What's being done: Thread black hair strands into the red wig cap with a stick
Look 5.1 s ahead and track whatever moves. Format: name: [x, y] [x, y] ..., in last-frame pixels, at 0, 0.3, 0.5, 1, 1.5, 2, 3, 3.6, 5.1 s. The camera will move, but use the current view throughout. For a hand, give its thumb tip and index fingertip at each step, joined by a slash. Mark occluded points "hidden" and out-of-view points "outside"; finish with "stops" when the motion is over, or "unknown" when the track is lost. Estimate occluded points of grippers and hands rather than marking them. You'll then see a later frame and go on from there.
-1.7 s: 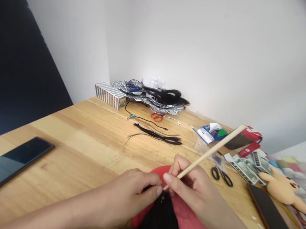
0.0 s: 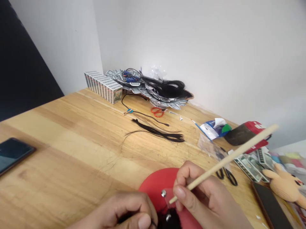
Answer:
wooden stick: [225, 162] [235, 165] [237, 167] [238, 168] [238, 168] [246, 175] [232, 170] [219, 164] [218, 166]
small lock of black hair: hidden hidden hidden [149, 222] [133, 184] [131, 184] [131, 183] [135, 181] [129, 201]
right hand: [170, 182]/[179, 197] [173, 184]/[178, 204] [170, 186]/[177, 205] [176, 184]/[180, 205] [170, 189]/[179, 208] [168, 191]/[174, 210] [169, 189]/[176, 207] [167, 185]/[178, 201] [166, 191]/[176, 207]

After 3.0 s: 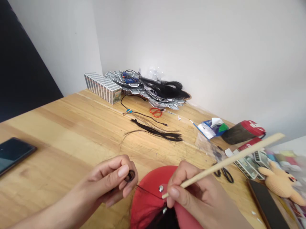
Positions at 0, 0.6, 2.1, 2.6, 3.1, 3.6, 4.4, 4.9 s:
wooden stick: [223, 164] [210, 159] [210, 161] [203, 158] [199, 158] [201, 158] [230, 159] [217, 184]
small lock of black hair: [129, 177] [133, 177] [128, 194] [135, 204] [137, 208] [139, 211] [109, 166] [101, 160]
left hand: [131, 163]/[123, 191] [136, 164]/[126, 187] [129, 177]/[122, 204] [133, 187]/[129, 214] [136, 194]/[129, 220] [140, 193]/[131, 221] [128, 142]/[131, 149] [117, 131]/[115, 136]
right hand: [165, 183]/[172, 200] [163, 180]/[174, 194] [162, 185]/[171, 200] [159, 183]/[172, 202] [160, 182]/[175, 204] [163, 178]/[179, 203] [170, 171]/[180, 195] unknown

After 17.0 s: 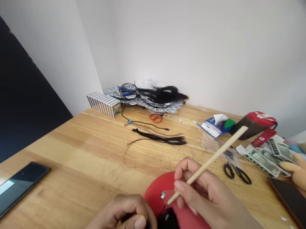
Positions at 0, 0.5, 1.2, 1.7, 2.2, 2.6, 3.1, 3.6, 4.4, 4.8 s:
wooden stick: [207, 165] [215, 165] [210, 162] [218, 168] [225, 170] [212, 166] [211, 167] [213, 168] [205, 168] [198, 167]
small lock of black hair: hidden hidden [136, 205] [128, 192] [129, 192] [132, 190] [133, 191] [132, 198] [133, 200] [136, 216]
right hand: [169, 177]/[177, 187] [175, 182]/[180, 200] [174, 180]/[181, 197] [171, 186]/[179, 206] [162, 188]/[168, 193] [171, 185]/[178, 206] [168, 186]/[177, 210] [168, 188]/[176, 208] [166, 184]/[176, 204] [167, 185]/[176, 211]

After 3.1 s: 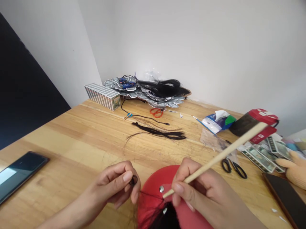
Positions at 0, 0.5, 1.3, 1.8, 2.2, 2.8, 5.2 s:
wooden stick: [214, 161] [216, 162] [208, 162] [201, 161] [198, 161] [203, 159] hidden
small lock of black hair: [132, 182] [132, 189] [132, 191] [135, 206] [137, 208] [138, 198] [112, 175]
left hand: [133, 170]/[130, 191] [131, 176]/[129, 198] [131, 180]/[133, 201] [136, 195]/[141, 224] [136, 196]/outside [139, 186]/[141, 206] [127, 149]/[127, 163]
right hand: [168, 179]/[176, 202] [168, 181]/[176, 200] [167, 177]/[176, 196] [169, 177]/[176, 202] [165, 180]/[178, 203] [172, 172]/[185, 193] unknown

